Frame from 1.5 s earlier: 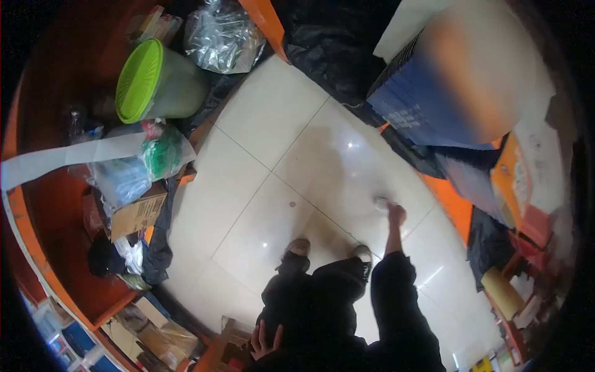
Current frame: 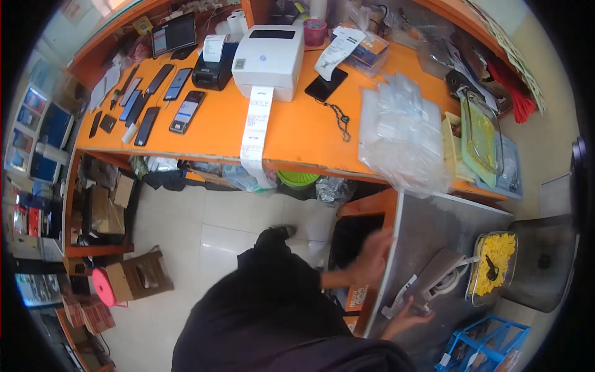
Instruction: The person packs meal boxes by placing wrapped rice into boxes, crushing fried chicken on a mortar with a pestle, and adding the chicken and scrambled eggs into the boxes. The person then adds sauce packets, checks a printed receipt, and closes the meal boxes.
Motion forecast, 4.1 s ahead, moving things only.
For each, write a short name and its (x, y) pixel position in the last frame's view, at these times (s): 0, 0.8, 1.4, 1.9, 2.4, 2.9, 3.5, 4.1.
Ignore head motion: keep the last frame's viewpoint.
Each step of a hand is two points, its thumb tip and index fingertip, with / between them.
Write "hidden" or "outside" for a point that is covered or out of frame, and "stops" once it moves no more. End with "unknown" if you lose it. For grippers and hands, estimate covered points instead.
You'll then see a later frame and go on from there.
long printed order receipt: (214, 47) (214, 47) (158, 90) (132, 126) (123, 156) (142, 189) outside outside
left hand: (377, 255)/(390, 233) (207, 113)/(197, 98) (131, 102)/(133, 96) (132, 126)/(143, 122) (125, 128)/(130, 130) (161, 181)/(168, 174) outside outside
right hand: (418, 299)/(434, 309) (204, 76)/(215, 63) (161, 98)/(163, 95) (136, 106)/(141, 98) (151, 136)/(153, 147) (159, 177)/(162, 193) outside outside

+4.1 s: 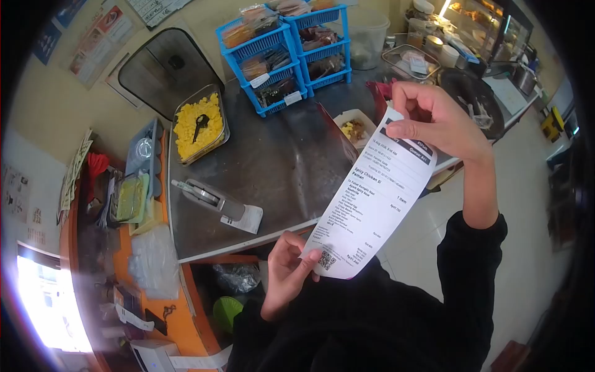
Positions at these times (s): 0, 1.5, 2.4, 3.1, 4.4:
long printed order receipt: (372, 198) (294, 177) (451, 124) (435, 128) (435, 128)
rectangular steel pan lid: hidden hidden (419, 82) (423, 101) (423, 101)
red cardboard meal box: (351, 131) (351, 131) (351, 131) (351, 131) (333, 171)
left hand: (317, 251)/(305, 252) (286, 176)/(280, 174) (447, 125)/(436, 117) (438, 176)/(434, 173) (320, 180)/(298, 175)
right hand: (388, 132)/(410, 125) (324, 57)/(328, 56) (423, 90)/(419, 84) (437, 112)/(432, 105) (349, 160)/(360, 158)

